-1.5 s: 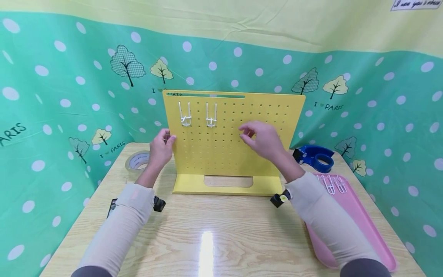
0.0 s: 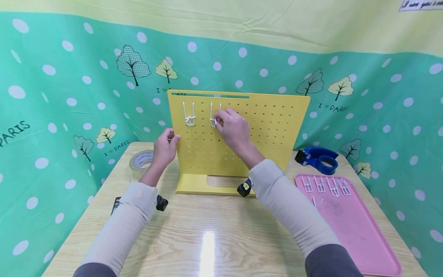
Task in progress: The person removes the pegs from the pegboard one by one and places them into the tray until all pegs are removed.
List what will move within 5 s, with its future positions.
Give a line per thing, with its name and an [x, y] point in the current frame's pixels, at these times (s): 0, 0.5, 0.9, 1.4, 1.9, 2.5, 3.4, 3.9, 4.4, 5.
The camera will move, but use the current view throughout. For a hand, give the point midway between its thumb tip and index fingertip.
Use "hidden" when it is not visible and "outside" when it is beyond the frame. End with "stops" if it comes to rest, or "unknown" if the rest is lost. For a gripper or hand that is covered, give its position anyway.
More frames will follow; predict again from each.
white wire peg hook: [215, 118] [224, 127] [255, 137] [293, 152] [320, 168] [330, 197] [328, 208] stops
right hand: [212, 118] [221, 129] [252, 140] [293, 154] [320, 170] [329, 200] [327, 210] [337, 201] [325, 177] [279, 144]

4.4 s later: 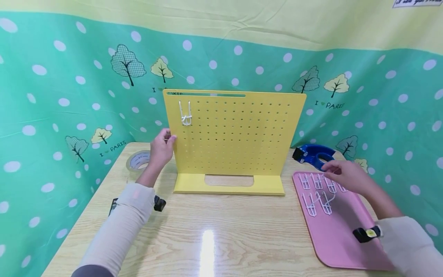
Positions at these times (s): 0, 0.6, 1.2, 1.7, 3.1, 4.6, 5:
white wire peg hook: [186, 116] [186, 116] [186, 116] [186, 116] [196, 120] [314, 162] [339, 176]
right hand: [322, 174] [276, 143] [221, 125] [188, 118] [191, 120] [314, 162] [339, 176]

